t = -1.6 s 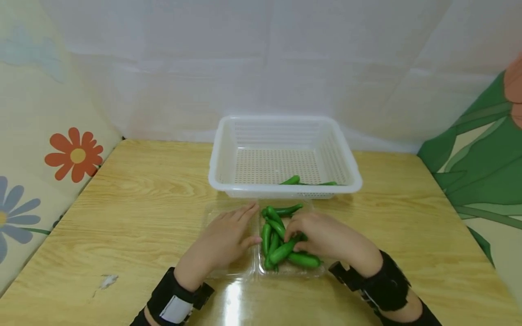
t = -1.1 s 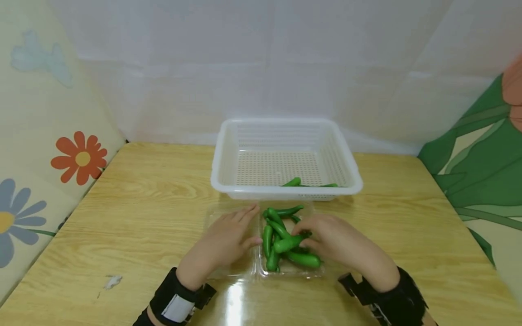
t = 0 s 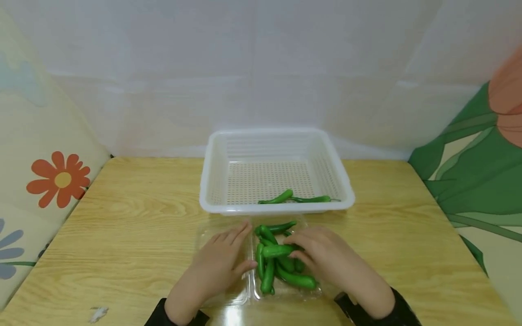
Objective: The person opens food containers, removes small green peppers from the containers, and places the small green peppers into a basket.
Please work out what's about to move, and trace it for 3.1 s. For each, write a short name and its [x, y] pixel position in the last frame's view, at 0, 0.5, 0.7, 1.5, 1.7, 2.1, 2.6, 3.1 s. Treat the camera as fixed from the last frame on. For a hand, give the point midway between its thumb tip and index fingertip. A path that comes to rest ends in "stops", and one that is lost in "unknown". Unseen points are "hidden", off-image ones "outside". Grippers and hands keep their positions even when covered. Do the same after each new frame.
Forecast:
small green pepper: [279, 250] [277, 249] [276, 248] [278, 234] [288, 219] [330, 180] [329, 181] [315, 191]
right hand: [297, 251] [295, 250] [295, 248] [294, 235] [307, 219] [353, 185] [345, 182] [332, 189]

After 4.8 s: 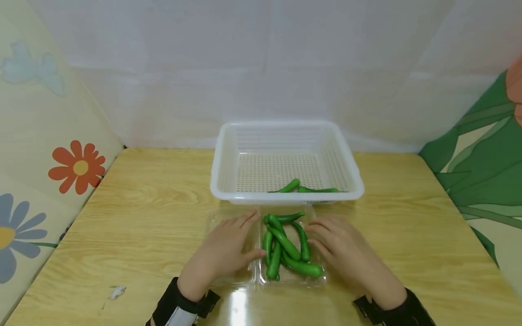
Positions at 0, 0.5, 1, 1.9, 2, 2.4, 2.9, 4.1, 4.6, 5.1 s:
pair of small green peppers: [300, 267] [300, 267] [300, 267] [289, 267] [289, 267] [289, 266] [285, 262] [290, 264] [291, 261] [296, 258]
right hand: [316, 235] [313, 240] [306, 250] [297, 273] [297, 273] [297, 273] [300, 271] [309, 262] [314, 261] [320, 259]

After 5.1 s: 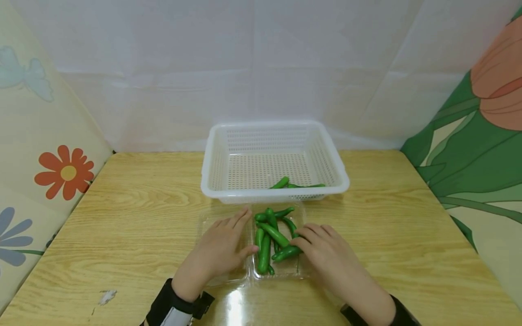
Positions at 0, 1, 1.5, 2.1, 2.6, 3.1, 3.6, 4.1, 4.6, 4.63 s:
pair of small green peppers: [288, 252] [291, 241] [291, 237] [293, 229] [300, 222] [303, 216] [307, 211] [313, 207] [317, 204] [318, 204]
right hand: [310, 250] [308, 245] [306, 242] [307, 235] [314, 227] [318, 221] [320, 216] [327, 213] [332, 209] [333, 209]

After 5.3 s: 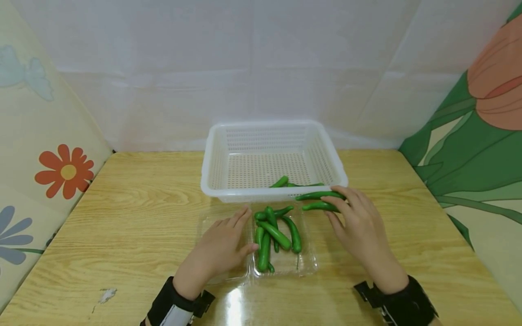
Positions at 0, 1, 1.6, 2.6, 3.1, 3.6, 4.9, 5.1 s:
pair of small green peppers: [321, 200] [328, 193] [322, 187] [319, 180] [310, 183] [304, 181] stops
right hand: [336, 206] [345, 199] [336, 189] [330, 180] [330, 179] [332, 185] [317, 204] [311, 208]

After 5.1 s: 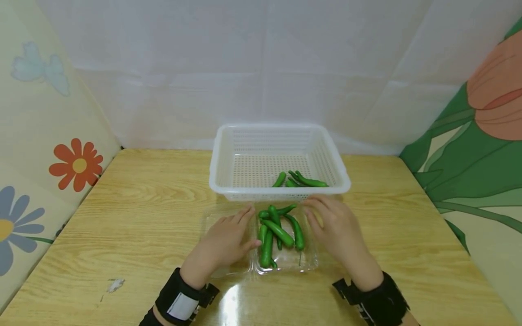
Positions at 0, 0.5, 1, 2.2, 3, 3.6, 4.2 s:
small green pepper: [280, 233] [280, 233] [280, 233] [277, 233] [277, 232] [274, 226] [280, 218]
right hand: [315, 208] [301, 221] [295, 229] [289, 241] [289, 239] [290, 229] [296, 221]

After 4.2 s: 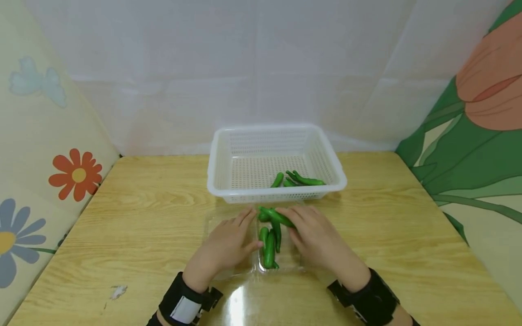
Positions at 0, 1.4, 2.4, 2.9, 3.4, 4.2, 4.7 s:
small green pepper: [279, 217] [301, 171] [304, 173] [305, 174] [307, 176] stops
right hand: [294, 220] [321, 171] stops

